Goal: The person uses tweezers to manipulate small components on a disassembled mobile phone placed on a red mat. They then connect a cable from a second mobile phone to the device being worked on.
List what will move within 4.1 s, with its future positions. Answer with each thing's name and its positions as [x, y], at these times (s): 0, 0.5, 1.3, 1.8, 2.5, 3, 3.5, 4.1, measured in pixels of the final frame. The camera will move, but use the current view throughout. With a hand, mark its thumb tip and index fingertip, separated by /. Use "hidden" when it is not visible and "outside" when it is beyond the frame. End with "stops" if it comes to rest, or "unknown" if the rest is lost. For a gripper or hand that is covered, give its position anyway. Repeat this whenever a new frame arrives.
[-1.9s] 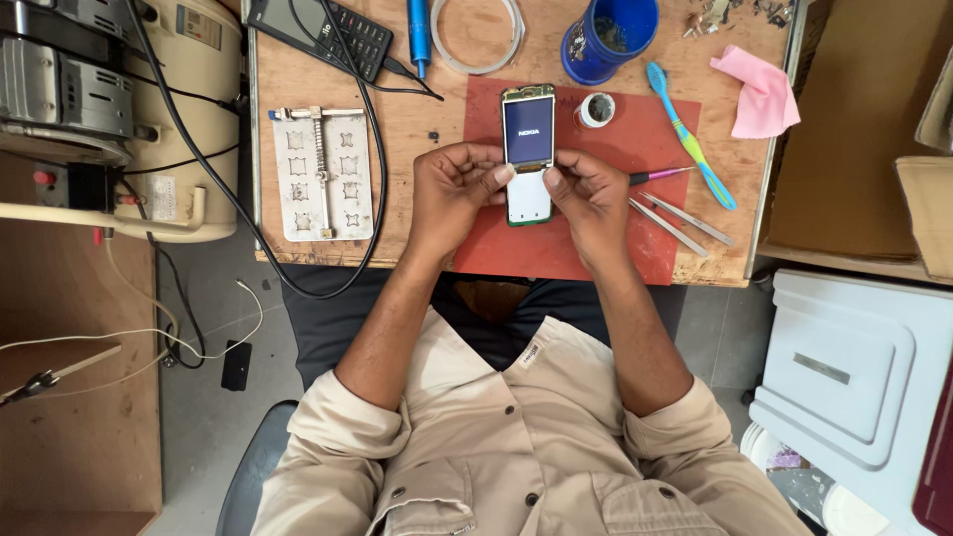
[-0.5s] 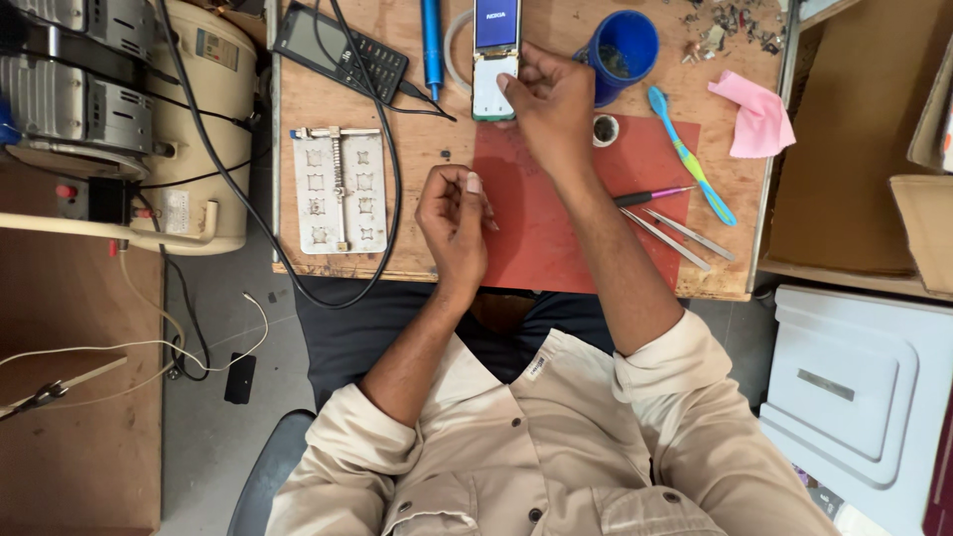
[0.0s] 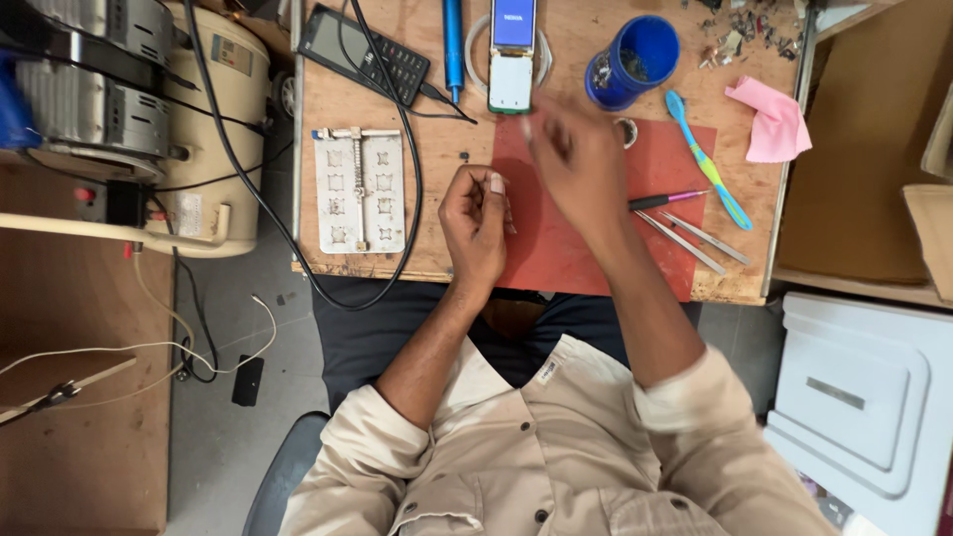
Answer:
wide steel tweezers: [704, 237] [704, 237] [704, 237] [644, 222] [568, 200] [574, 214] [571, 230] [564, 222]
slim steel tweezers: [681, 241] [681, 241] [681, 241] [635, 222] [544, 188] [542, 209] [546, 214] [530, 193]
left hand: [496, 178]/[503, 187] [507, 180]/[511, 194] [557, 226]/[556, 216] [545, 221]/[548, 208] [568, 221]/[538, 193] [553, 209]/[530, 186] [545, 207]/[528, 196] [535, 211]/[531, 182]
right hand: [532, 131]/[533, 94] [553, 229]/[552, 214] [660, 236]/[668, 213] [647, 232]/[656, 228] [554, 175]/[552, 175] [567, 184]/[564, 183] [570, 194]/[567, 184] [562, 198]/[560, 182]

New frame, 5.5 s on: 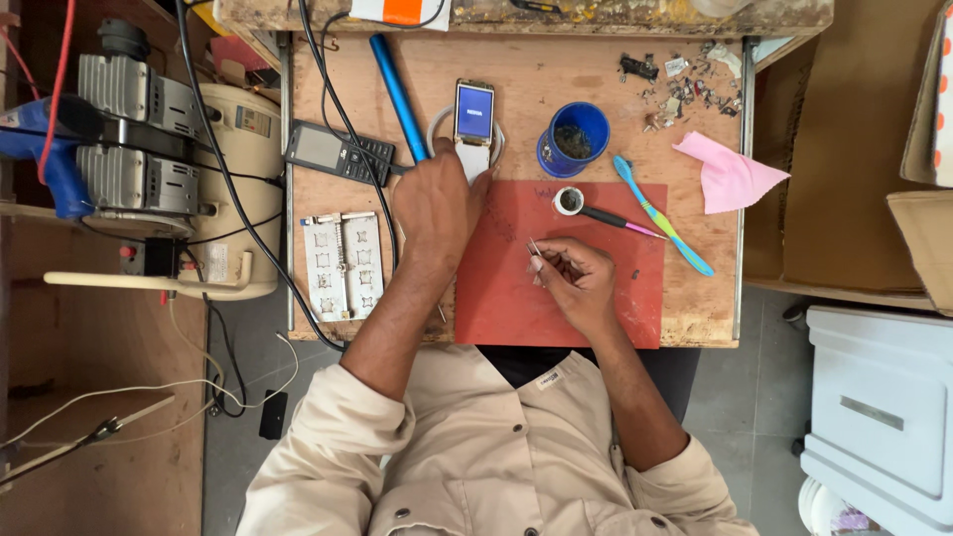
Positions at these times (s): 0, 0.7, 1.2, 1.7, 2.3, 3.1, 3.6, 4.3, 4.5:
disassembled Nokia phone: [474, 137] [522, 273] stops
wide steel tweezers: [549, 268] [589, 281] [574, 281] [575, 275] [589, 283] [589, 284] [608, 304] [597, 303] [595, 302]
left hand: [488, 173]/[445, 158] [511, 303]/[498, 304] [509, 312]/[479, 305] [514, 306]/[500, 219] [527, 332]/[505, 220] [517, 322]/[500, 216] stops
right hand: [537, 262]/[535, 248] [589, 252]/[588, 241] [567, 253]/[566, 241] [565, 263]/[572, 240] [594, 264]/[587, 244] [593, 275]/[592, 245] [555, 300]/[556, 291] [548, 296]/[550, 293] [547, 296]/[549, 293]

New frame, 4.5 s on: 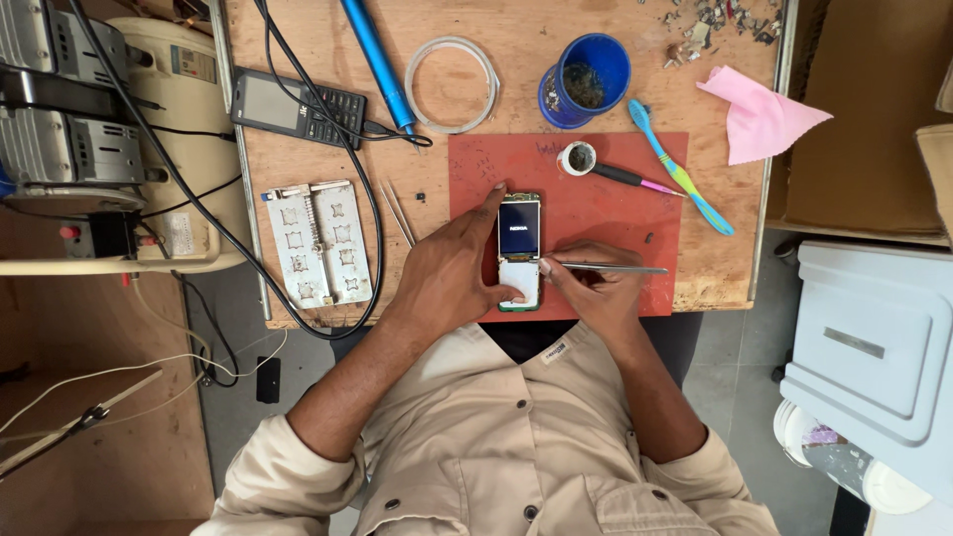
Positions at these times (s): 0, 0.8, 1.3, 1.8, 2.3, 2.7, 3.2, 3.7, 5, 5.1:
wide steel tweezers: [602, 266] [602, 273] [600, 279] [599, 281] [608, 278] [615, 275] [609, 269] [605, 271] [649, 50] [643, 48]
small white jar: [578, 158] [578, 158] [578, 158] [578, 158] [578, 158] [578, 158] [578, 158] [578, 158] [629, 18] [621, 21]
right hand: [548, 262]/[551, 259] [546, 263]/[550, 257] [545, 263]/[550, 259] [545, 265]/[549, 257] [553, 265]/[558, 259] [565, 257]/[567, 250] [570, 250]/[570, 235] [569, 253]/[568, 236] [618, 45]/[651, 34] [612, 48]/[643, 36]

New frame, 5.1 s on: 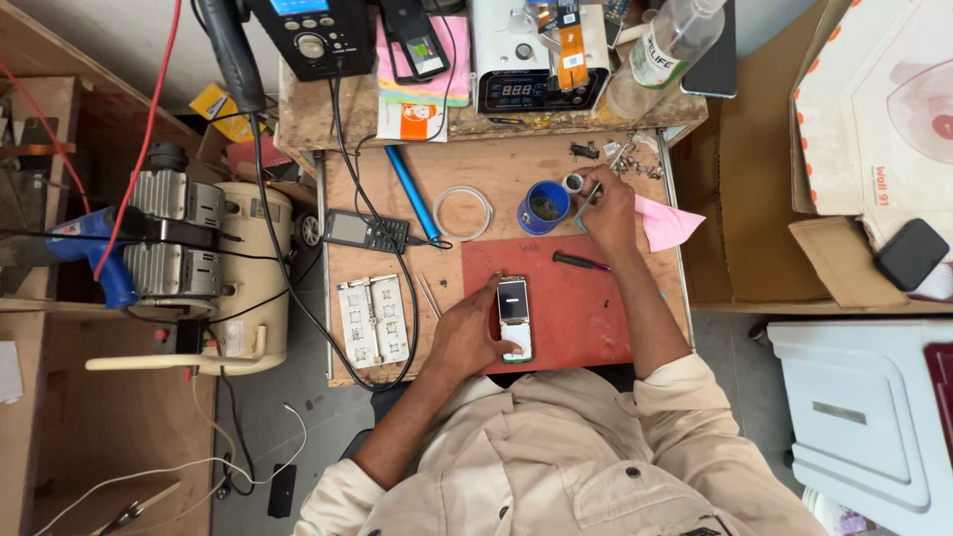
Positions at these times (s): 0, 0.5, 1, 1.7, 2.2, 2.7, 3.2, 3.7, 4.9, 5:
wide steel tweezers: [591, 197] [609, 310] [564, 332] [554, 332] [553, 331] [568, 328] [582, 330] stops
left hand: [516, 356]/[495, 267] [515, 362]/[496, 274] [519, 352]/[491, 272] [513, 361]/[485, 278] [516, 361]/[496, 266] [535, 358]/[531, 326] [516, 314]/[545, 319] [520, 321]/[544, 324] [528, 337]/[545, 328] [529, 349]/[543, 330]
right hand: [573, 197]/[590, 190] [611, 303]/[589, 285] [537, 336]/[548, 325] [528, 344]/[540, 323] [527, 345]/[538, 324] [542, 333]/[549, 314] [562, 325]/[559, 317] stops

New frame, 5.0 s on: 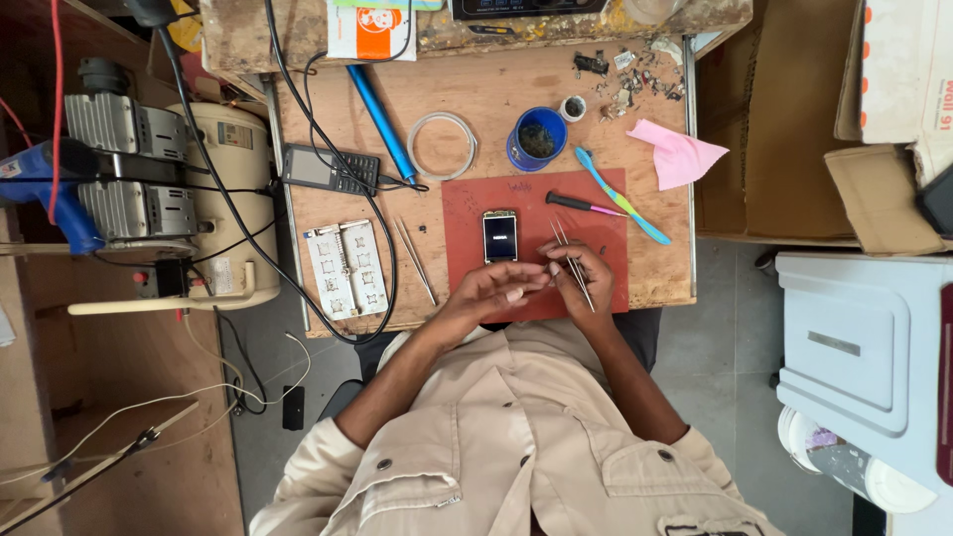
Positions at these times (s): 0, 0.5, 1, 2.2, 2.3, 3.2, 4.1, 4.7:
left hand: [518, 294]/[534, 270] [520, 295]/[507, 220] [512, 291]/[508, 226] [513, 290]/[509, 227] [513, 290]/[509, 227] [511, 278]/[500, 218] [504, 264]/[489, 215] [535, 287]/[523, 219]

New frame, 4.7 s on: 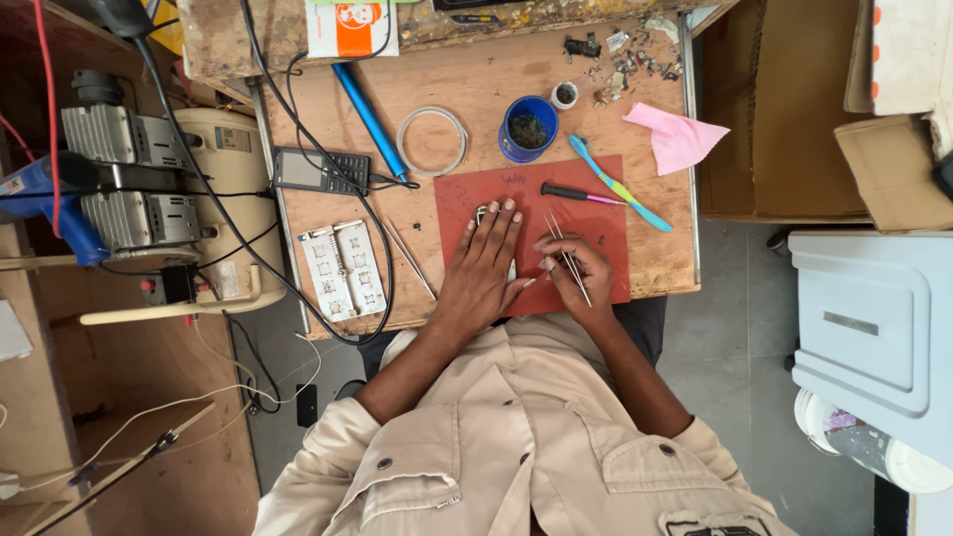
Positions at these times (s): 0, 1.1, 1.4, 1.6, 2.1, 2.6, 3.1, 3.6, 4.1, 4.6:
disassembled Nokia phone: [496, 250] [496, 250] [496, 250] [496, 250] [504, 254] [491, 253] [497, 236] [501, 222] stops
wide steel tweezers: [570, 261] [596, 242] [574, 235] [581, 236] [581, 233] [585, 241] stops
left hand: [531, 282]/[515, 213] [535, 280]/[517, 213] [536, 280]/[517, 216] [537, 280]/[518, 218] [522, 272]/[493, 212] [492, 292]/[477, 240] [500, 254]/[496, 228] [499, 236]/[497, 224] stops
right hand: [548, 258]/[546, 249] [580, 246]/[567, 240] [572, 256]/[585, 268] [583, 258]/[599, 266] [590, 251]/[599, 241] [506, 283]/[513, 251] [502, 260]/[507, 227] [508, 240]/[506, 225] [518, 237]/[510, 219] [519, 242]/[510, 220]

